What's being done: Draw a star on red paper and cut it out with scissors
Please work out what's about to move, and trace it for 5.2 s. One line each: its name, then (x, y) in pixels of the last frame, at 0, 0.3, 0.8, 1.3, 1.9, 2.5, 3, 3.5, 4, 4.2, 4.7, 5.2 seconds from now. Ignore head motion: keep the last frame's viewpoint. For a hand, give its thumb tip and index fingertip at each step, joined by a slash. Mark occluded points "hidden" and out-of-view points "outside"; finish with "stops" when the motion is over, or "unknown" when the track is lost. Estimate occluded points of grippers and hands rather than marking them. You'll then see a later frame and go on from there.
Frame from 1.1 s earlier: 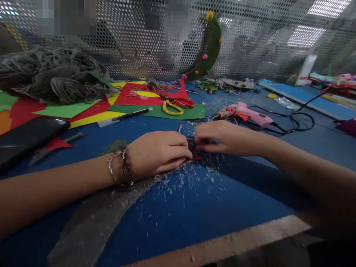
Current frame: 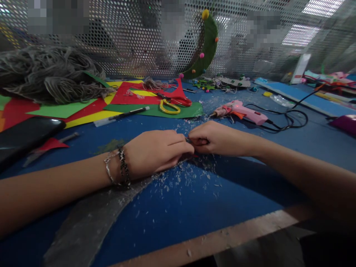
grey yarn-wrapped crescent: (110, 202) (110, 201) (111, 200) (111, 197) (102, 209) (129, 137) (133, 154) (137, 150) stops
pink hot glue gun: (240, 112) (240, 112) (240, 112) (240, 112) (240, 112) (240, 112) (240, 112) (240, 112) (239, 110) (239, 102) (224, 116) (216, 126)
left hand: (182, 154)/(189, 155) (181, 154)/(190, 155) (180, 153)/(189, 152) (179, 147)/(157, 149) (167, 160)/(170, 153) (174, 186)/(172, 180) (185, 171)/(189, 163) (190, 158)/(183, 158) (187, 159)/(176, 163) (190, 165)/(175, 167) (191, 175)/(182, 173) (189, 174)/(183, 173)
right hand: (195, 148)/(205, 147) (196, 148)/(205, 148) (197, 147)/(205, 147) (194, 147)/(208, 144) (194, 143)/(218, 137) (207, 145)/(233, 138) (193, 146)/(199, 150) (199, 129)/(200, 133) (242, 115)/(251, 121) (245, 108)/(248, 109) (228, 135)/(245, 124) (222, 140)/(234, 133)

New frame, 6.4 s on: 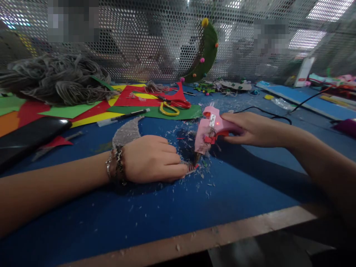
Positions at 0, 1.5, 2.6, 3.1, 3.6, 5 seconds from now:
grey yarn-wrapped crescent: (133, 148) (132, 151) (133, 149) (132, 149) (133, 149) (141, 161)
pink hot glue gun: (213, 127) (242, 106) (245, 113) stops
left hand: (182, 172)/(176, 171) (187, 155)/(181, 155) (185, 162)/(193, 159) (187, 171)/(194, 167) (189, 170)/(192, 165) (185, 151)/(168, 149)
right hand: (219, 140)/(231, 134) (236, 118)/(251, 114) (197, 154)/(201, 158) (191, 154)/(194, 160) (190, 155)/(196, 159) (188, 154)/(199, 158)

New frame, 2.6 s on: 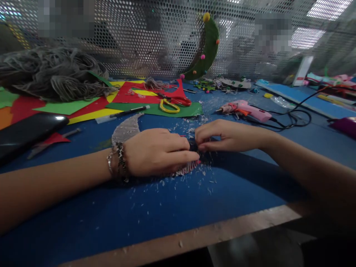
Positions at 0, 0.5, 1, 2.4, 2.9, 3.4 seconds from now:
grey yarn-wrapped crescent: (133, 146) (133, 146) (133, 146) (142, 158) (145, 155) (127, 135)
left hand: (187, 160)/(195, 157) (189, 168)/(195, 164) (191, 168)/(193, 163) (188, 148)/(170, 146) (144, 167)/(155, 148) (150, 142)/(148, 150)
right hand: (198, 151)/(202, 155) (193, 152)/(196, 157) (192, 152)/(197, 156) (190, 151)/(200, 155) (191, 150)/(196, 153) (192, 145)/(197, 148)

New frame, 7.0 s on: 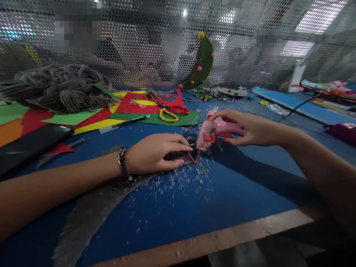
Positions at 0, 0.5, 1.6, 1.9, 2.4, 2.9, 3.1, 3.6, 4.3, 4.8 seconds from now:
pink hot glue gun: (215, 129) (214, 129) (216, 129) (238, 112) (248, 120) stops
left hand: (182, 160)/(192, 153) (182, 160)/(192, 153) (182, 160)/(193, 153) (182, 160)/(193, 151) (183, 160)/(194, 151) (183, 161)/(193, 155) (183, 160)/(193, 157) (183, 162)/(191, 164) stops
right hand: (224, 141)/(208, 122) (223, 141)/(208, 122) (225, 139)/(210, 120) (239, 121)/(232, 107) (219, 117)/(213, 113) (198, 139)/(188, 143) (195, 148)/(195, 149) (196, 153)/(199, 153) (192, 153)/(195, 154) (193, 153)/(196, 154)

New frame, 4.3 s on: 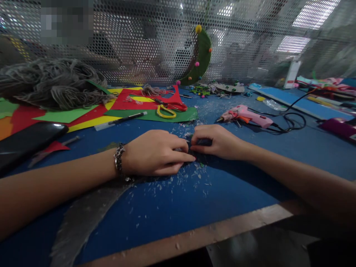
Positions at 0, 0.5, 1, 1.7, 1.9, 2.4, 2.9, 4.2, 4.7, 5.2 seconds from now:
grey yarn-wrapped crescent: (105, 197) (105, 196) (105, 196) (106, 197) (105, 197) (104, 197) (105, 198) (99, 180) hidden (125, 143)
left hand: (183, 161)/(192, 161) (183, 161)/(191, 160) (183, 161)/(190, 160) (183, 162)/(191, 161) (183, 162)/(190, 161) (183, 166)/(189, 163) (183, 166)/(190, 160) (178, 151)/(184, 142) unknown
right hand: (190, 149)/(193, 150) (191, 149)/(194, 150) (194, 152)/(196, 152) (193, 153)/(194, 155) (192, 153)/(195, 154) (190, 153)/(195, 154) (190, 153)/(193, 154) (195, 137)/(206, 142) unknown

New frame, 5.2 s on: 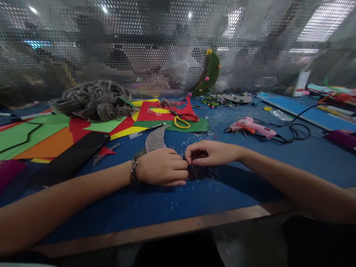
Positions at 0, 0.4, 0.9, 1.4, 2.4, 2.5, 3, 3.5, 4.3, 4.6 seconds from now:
pink hot glue gun: (251, 126) (251, 126) (251, 126) (246, 126) (221, 147) (219, 148) (218, 149) (218, 149) (228, 138) (238, 133)
left hand: (186, 180)/(181, 177) (189, 168)/(195, 167) (189, 167)/(192, 168) (188, 165)/(189, 167) (185, 172)/(186, 175) (185, 173)/(187, 176) (185, 174)/(186, 178) (186, 174)/(187, 178) (187, 173)/(187, 177) (187, 166)/(188, 168)
right hand: (192, 164)/(190, 167) (187, 155)/(186, 158) (228, 121)/(228, 124) (246, 132)/(256, 133) (223, 160)/(227, 154) (222, 160)/(226, 154) (221, 159)/(223, 154) (222, 159)/(224, 154) (229, 150)/(235, 148) (238, 139)/(241, 136)

